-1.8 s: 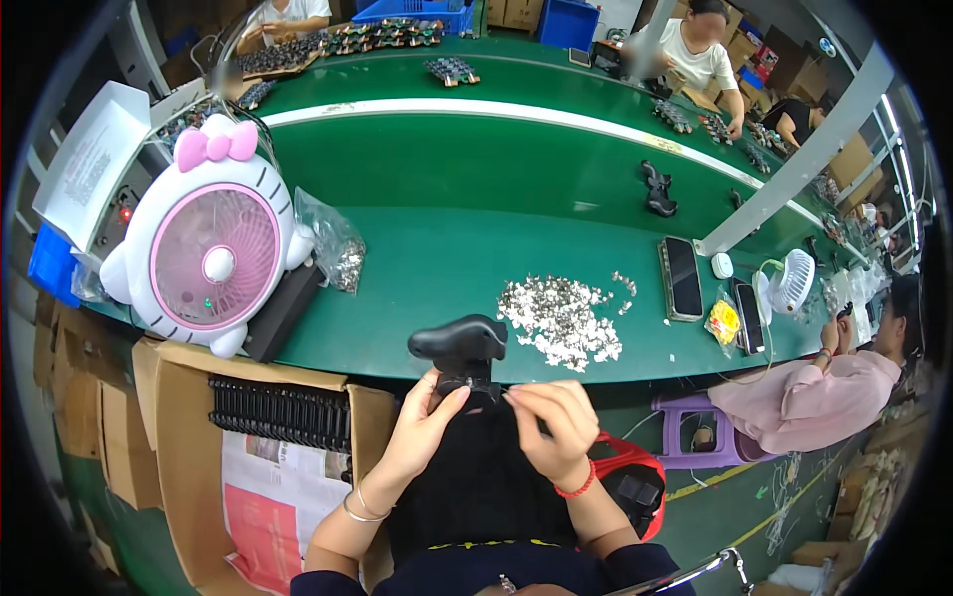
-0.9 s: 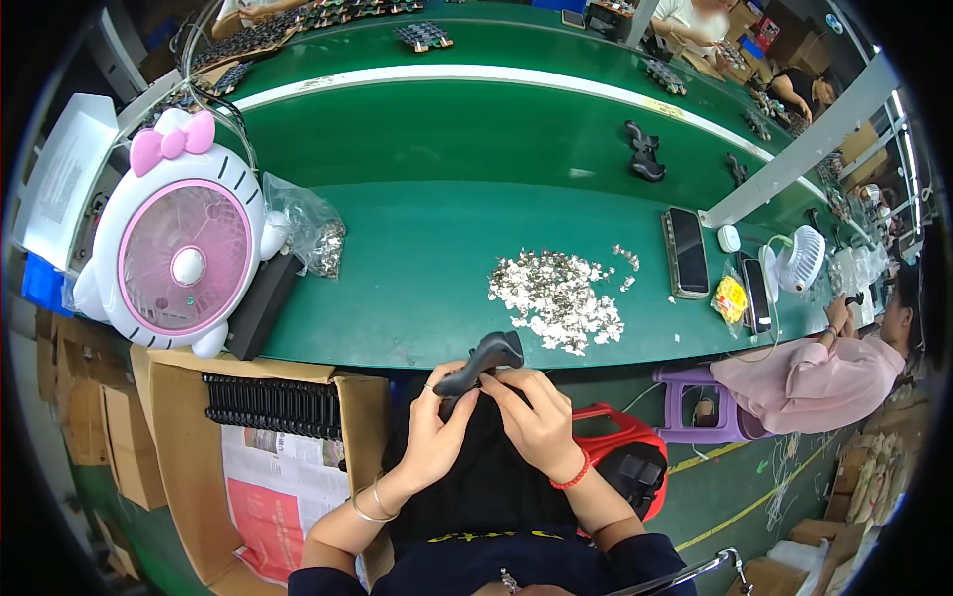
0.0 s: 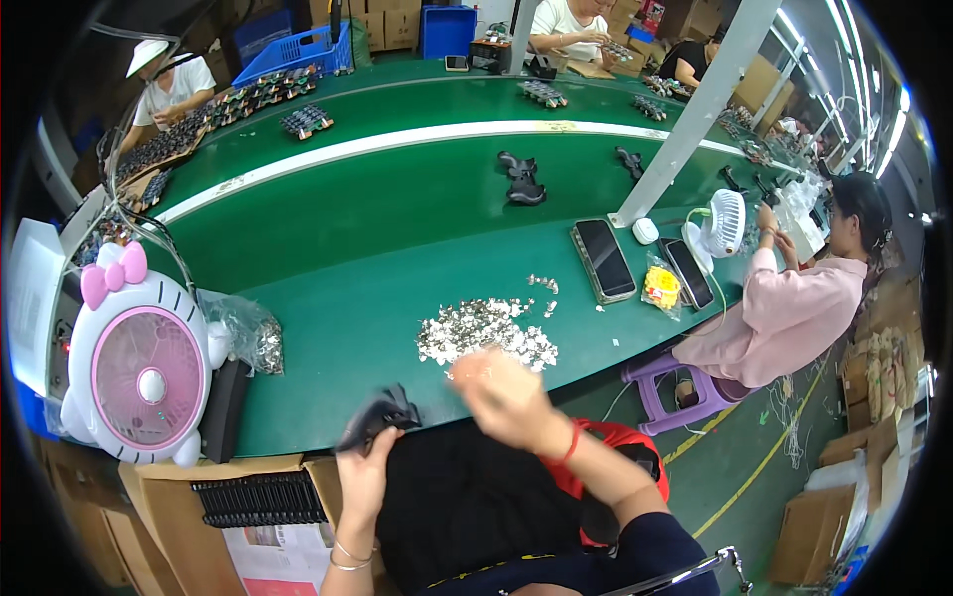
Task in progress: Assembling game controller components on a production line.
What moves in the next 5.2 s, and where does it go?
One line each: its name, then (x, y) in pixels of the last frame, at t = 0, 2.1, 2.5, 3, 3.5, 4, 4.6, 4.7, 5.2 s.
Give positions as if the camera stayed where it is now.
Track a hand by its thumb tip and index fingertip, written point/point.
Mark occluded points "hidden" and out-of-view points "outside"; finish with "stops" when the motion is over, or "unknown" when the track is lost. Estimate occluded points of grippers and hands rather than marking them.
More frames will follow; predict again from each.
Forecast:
black game controller shell: (378, 419) (344, 356) (344, 356) (344, 356) (344, 356) (344, 356) (344, 356) hidden hidden
black game controller shell: (521, 177) (386, 421) (391, 417) (409, 420) (418, 430) (417, 460) (394, 367) (379, 370) (378, 371)
left hand: (394, 427)/(388, 405) (413, 439)/(406, 409) (417, 446)/(399, 407) (419, 448)/(411, 423) (419, 451)/(408, 422) (430, 463)/(421, 430) (384, 451)/(355, 423) (367, 452)/(340, 432) (371, 447)/(364, 439)
right hand: (470, 374)/(466, 369) (466, 362)/(466, 358) (444, 428)/(440, 420) (441, 444)/(425, 432) (445, 445)/(430, 434) (450, 445)/(443, 432) (423, 388)/(431, 388) (403, 376)/(414, 382) (397, 368)/(418, 377)

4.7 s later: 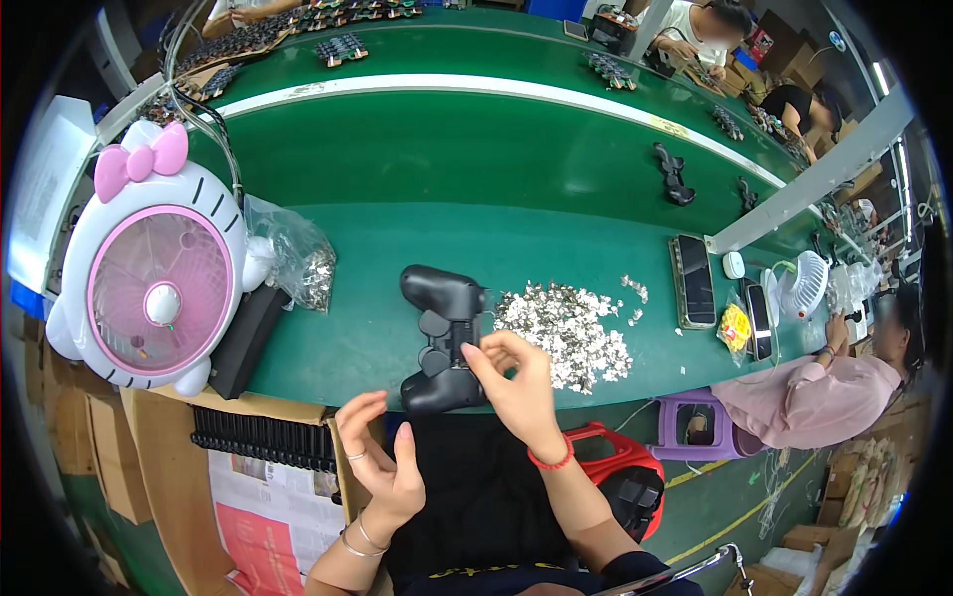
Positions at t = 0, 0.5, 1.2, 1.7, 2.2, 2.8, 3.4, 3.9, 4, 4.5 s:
black game controller shell: (673, 174) (673, 174) (673, 174) (673, 174) (673, 174) (634, 159) (591, 143) (616, 147) (652, 160) (498, 408)
left hand: (408, 429)/(383, 401) (413, 423)/(409, 413) (572, 592)/outside (571, 346)/(611, 316) (588, 207)/(599, 181) (606, 187)/(596, 176) (576, 171)/(566, 159) (568, 147)/(563, 129) (585, 166)/(582, 152) (461, 420)/(451, 378)
right hand: (469, 350)/(479, 359) (459, 337)/(479, 352) (523, 380)/(530, 381) (533, 350)/(541, 339) (517, 348)/(528, 335) (512, 351)/(516, 333) (521, 353)/(522, 333) (533, 350)/(538, 327) (534, 353)/(538, 332) (554, 364)/(554, 354)

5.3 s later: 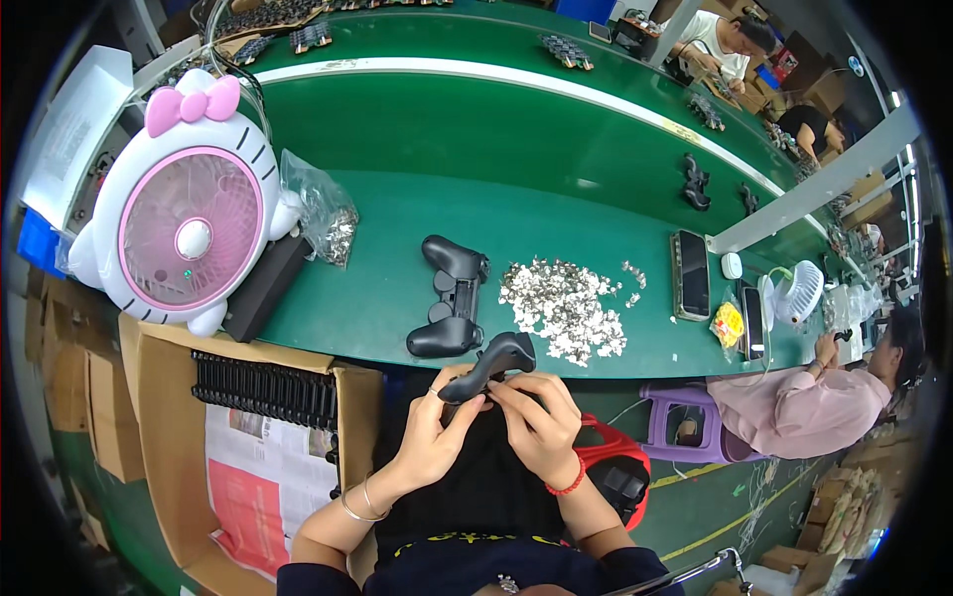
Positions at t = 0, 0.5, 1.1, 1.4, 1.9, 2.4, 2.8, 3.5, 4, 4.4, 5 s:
black game controller shell: hidden hidden hidden hidden hidden hidden (372, 366) (295, 469) (323, 462) stops
black game controller shell: (453, 297) (453, 297) (453, 297) hidden hidden hidden (396, 350) (298, 464) (322, 463) stops
black game controller shell: (487, 368) (486, 402) (479, 300) (450, 287) (453, 296) (435, 312) (353, 377) (289, 466) (315, 470) stops
left hand: (478, 398)/(480, 368) (490, 408)/(488, 368) (410, 426)/(397, 381) outside (419, 330)/(405, 303) (450, 314)/(427, 281) (453, 390)/(394, 323) (331, 477)/(302, 469) (353, 473)/(318, 459) (359, 468)/(310, 453) (343, 471)/(302, 457)
right hand: (501, 396)/(496, 385) (504, 400)/(504, 389) (478, 337)/(491, 341) (456, 298)/(476, 318) (461, 297)/(501, 277) (469, 321)/(490, 293) (435, 396)/(451, 351) (453, 406)/(442, 395) (452, 394)/(444, 391) (453, 392)/(447, 388) (562, 324)/(560, 317)

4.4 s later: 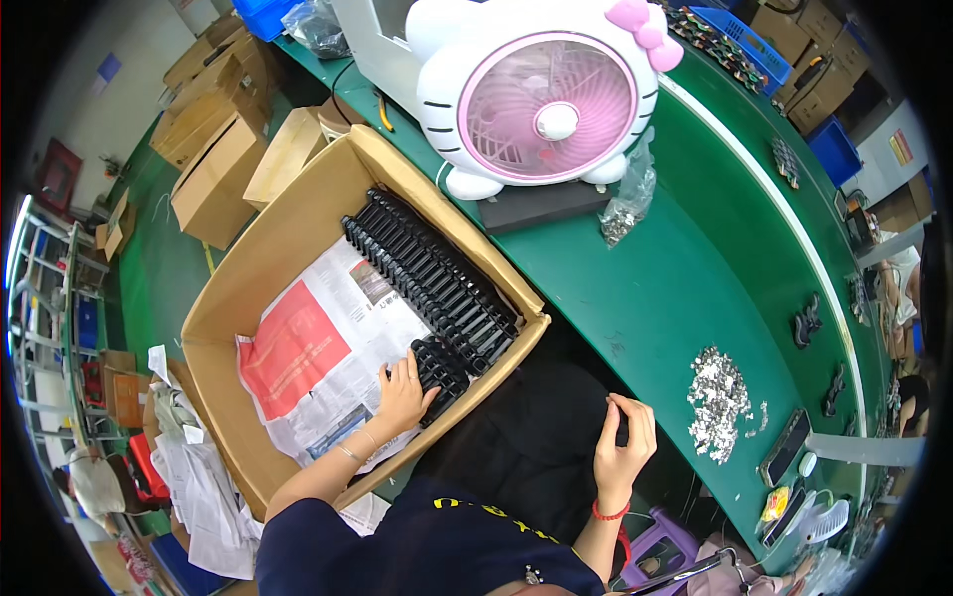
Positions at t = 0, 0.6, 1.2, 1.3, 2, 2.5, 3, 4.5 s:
black game controller shell: (806, 322) (806, 322) (806, 322) (806, 322) (806, 322) (778, 258) (803, 299) (648, 433)
left hand: (435, 394)/(407, 351) (415, 384)/(392, 347) (392, 386)/(379, 346) (392, 376)/(378, 338) (750, 314)/(760, 298) (760, 279)/(766, 242) (785, 289)/(793, 280) (633, 410)/(651, 399)
right hand: (615, 405)/(615, 399) (713, 413)/(716, 408) (685, 398)/(691, 393) (685, 394)/(692, 389) (679, 399)/(684, 397) (664, 392)/(674, 386) (664, 395)/(676, 385) (644, 436)/(658, 433)

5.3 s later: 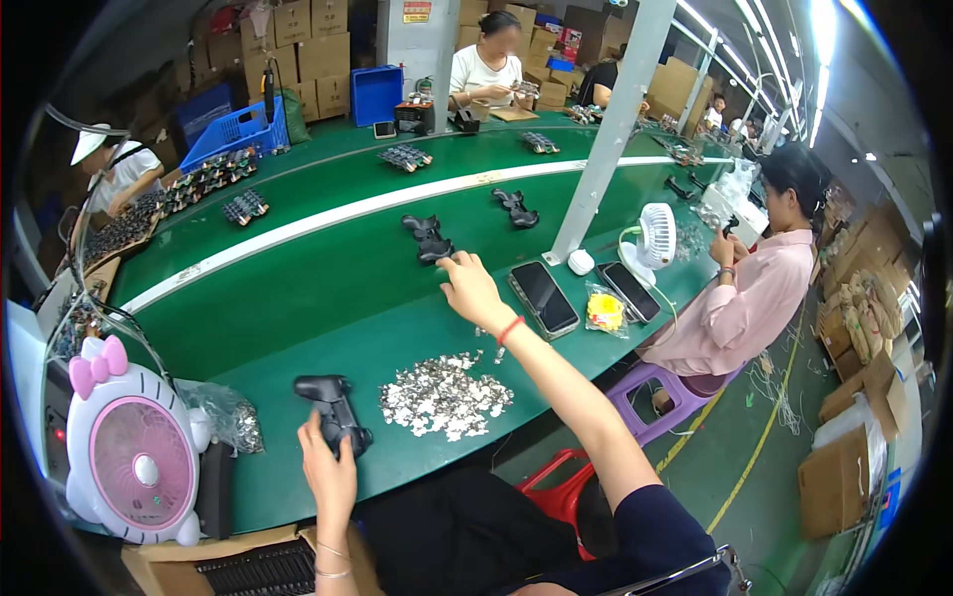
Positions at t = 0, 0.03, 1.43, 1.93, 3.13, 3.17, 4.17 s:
black game controller shell: (427, 238) (427, 238) (390, 465) (388, 462) (400, 471) (401, 471) (373, 459)
left hand: (341, 438)/(316, 408) (342, 440)/(320, 414) (412, 481)/(397, 449) (404, 481)/(395, 453) (397, 486)/(381, 463) (398, 486)/(382, 464) (383, 482)/(370, 463)
right hand: (446, 286)/(440, 265) (443, 283)/(434, 259) (441, 376)/(439, 376) (440, 383)/(435, 378) (427, 477)/(408, 470) (427, 478)/(408, 470) (419, 468)/(415, 464)

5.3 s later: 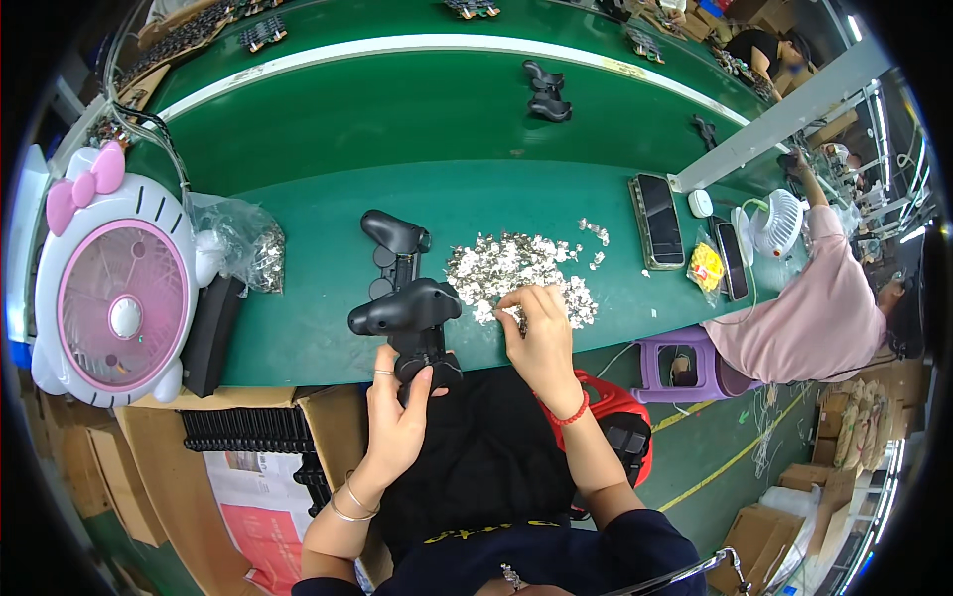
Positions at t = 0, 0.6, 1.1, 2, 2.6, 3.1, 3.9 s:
black game controller shell: (415, 331) (417, 330) (419, 330) (446, 352) (448, 355) (461, 409) (394, 273)
left hand: (426, 367)/(416, 338) (428, 367)/(416, 345) (432, 370)/(423, 343) (436, 374)/(430, 351) (442, 376)/(436, 358) (447, 392)/(451, 355) (396, 342)/(356, 300)
right hand: (502, 313)/(507, 305) (511, 320)/(509, 313) (478, 355)/(473, 351) (469, 375)/(456, 362) (471, 376)/(462, 363) (473, 392)/(477, 376) (401, 276)/(420, 289)

